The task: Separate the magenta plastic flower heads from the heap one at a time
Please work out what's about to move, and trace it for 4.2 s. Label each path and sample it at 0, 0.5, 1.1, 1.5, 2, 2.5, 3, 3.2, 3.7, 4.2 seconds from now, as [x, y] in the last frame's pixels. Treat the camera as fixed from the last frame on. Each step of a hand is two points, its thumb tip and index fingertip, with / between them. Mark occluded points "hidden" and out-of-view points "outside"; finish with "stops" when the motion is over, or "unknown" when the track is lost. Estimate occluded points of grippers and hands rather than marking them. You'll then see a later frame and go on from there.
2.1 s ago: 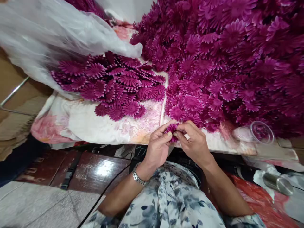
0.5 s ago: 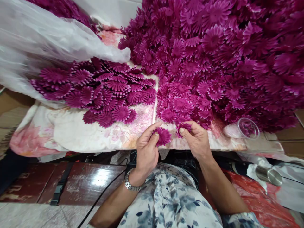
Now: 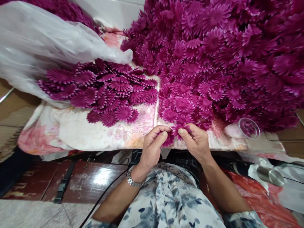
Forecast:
small stack of magenta flower heads: [168, 137] [167, 136] [164, 131] [159, 136] [160, 134] [162, 133] [159, 137] [158, 136] [164, 133] [162, 130]
left hand: [166, 132]/[170, 131] [170, 132]/[170, 135] [162, 128]/[160, 129] [160, 128]/[161, 128] [160, 126]/[162, 125] [166, 129]/[168, 128] [162, 128]/[163, 126] [158, 126]/[160, 124] [165, 129]/[161, 125] [163, 127]/[158, 126]
right hand: [180, 130]/[183, 138] [175, 133]/[175, 125] [198, 105]/[197, 95] [185, 103]/[180, 99] [182, 109]/[178, 101] [168, 128]/[167, 124] [179, 110]/[180, 115] [183, 93]/[185, 91] [190, 92]/[191, 90] [181, 106]/[179, 105]

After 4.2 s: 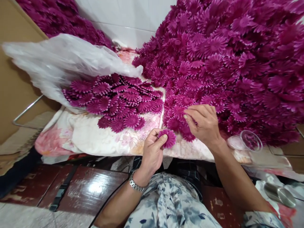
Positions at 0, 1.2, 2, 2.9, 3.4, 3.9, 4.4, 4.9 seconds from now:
small stack of magenta flower heads: [168, 138] [174, 141] [172, 140] [170, 136] [170, 137] stops
left hand: [169, 135]/[164, 134] [174, 141]/[175, 136] [175, 141]/[175, 133] [169, 135]/[170, 131] [172, 139]/[173, 133] [170, 139]/[170, 132] [168, 138]/[166, 132] [170, 138]/[167, 133]
right hand: [186, 117]/[184, 115] [182, 137]/[181, 139] [174, 138]/[175, 141] [208, 113]/[208, 105] [172, 139]/[171, 139] [177, 136]/[176, 138] [216, 110]/[211, 110] [213, 123]/[210, 122]

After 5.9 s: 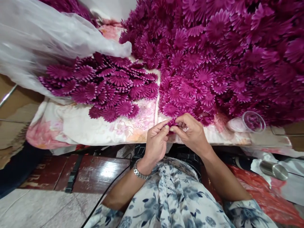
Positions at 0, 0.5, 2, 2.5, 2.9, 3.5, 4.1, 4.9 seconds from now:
left hand: [173, 125]/[172, 120] [174, 126]/[172, 121] [168, 124]/[166, 125] [173, 127]/[173, 126] [171, 125]/[172, 125] [172, 127]/[169, 136] [168, 124]/[165, 132] [171, 127]/[168, 136]
right hand: [173, 127]/[177, 125] [176, 123]/[176, 125] [205, 94]/[209, 82] [176, 122]/[173, 125] [171, 126]/[172, 122] [173, 126]/[171, 126] [203, 94]/[202, 88] [174, 123]/[173, 126]

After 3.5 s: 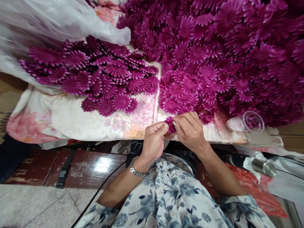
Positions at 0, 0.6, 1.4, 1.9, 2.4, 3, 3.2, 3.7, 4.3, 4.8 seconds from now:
small stack of magenta flower heads: [171, 125] [170, 120] [171, 123] [169, 122] [169, 124] [169, 122] [170, 123] [164, 125] [167, 126] [164, 127]
left hand: [174, 124]/[170, 133] [169, 121]/[165, 129] [173, 124]/[169, 133] [169, 122]/[167, 127] [171, 124]/[167, 135] [166, 123]/[166, 117] [164, 118]/[168, 118] [163, 123]/[164, 121] [168, 128]/[170, 119] [168, 126]/[167, 121]
right hand: [174, 123]/[171, 123] [206, 91]/[205, 85] [176, 120]/[174, 123] [198, 95]/[200, 87] [174, 120]/[172, 124] [174, 122]/[175, 121] [176, 120]/[174, 121] [175, 125]/[167, 122] [171, 124]/[169, 126] [175, 125]/[172, 125]

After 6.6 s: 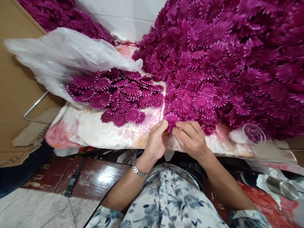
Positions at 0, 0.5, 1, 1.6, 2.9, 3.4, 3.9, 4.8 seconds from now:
small stack of magenta flower heads: [171, 122] [170, 133] [168, 132] [172, 132] [168, 133] [168, 135] [169, 131] [170, 132]
left hand: [168, 121]/[170, 123] [170, 127]/[174, 124] [169, 130]/[171, 127] [175, 131]/[176, 125] [169, 131]/[171, 124] [168, 133]/[169, 127] [171, 133]/[171, 127] [169, 133]/[169, 123]
right hand: [177, 133]/[171, 131] [170, 132]/[169, 131] [188, 115]/[185, 116] [174, 131]/[172, 132] [171, 132]/[170, 132] [175, 132]/[171, 134] [172, 131]/[173, 134] [179, 131]/[178, 132]

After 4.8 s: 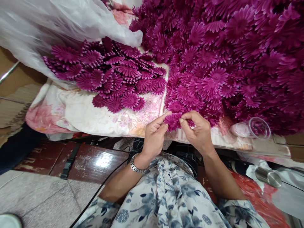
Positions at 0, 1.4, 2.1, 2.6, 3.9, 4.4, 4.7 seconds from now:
small stack of magenta flower heads: [173, 122] [179, 124] [177, 131] [170, 130] [178, 125] [180, 122] [185, 125]
magenta plastic flower head: hidden [186, 122] [185, 124] [193, 123] [228, 79] hidden hidden
left hand: [171, 123]/[172, 111] [176, 123]/[181, 120] [174, 130]/[177, 127] [168, 126]/[173, 122] [177, 122]/[175, 117] [178, 121]/[177, 116] [180, 123]/[181, 118]
right hand: [183, 121]/[181, 122] [193, 117]/[186, 118] [188, 123]/[183, 120] [193, 119]/[190, 124] [225, 80]/[226, 71] [184, 123]/[182, 123] [184, 125]/[184, 123]

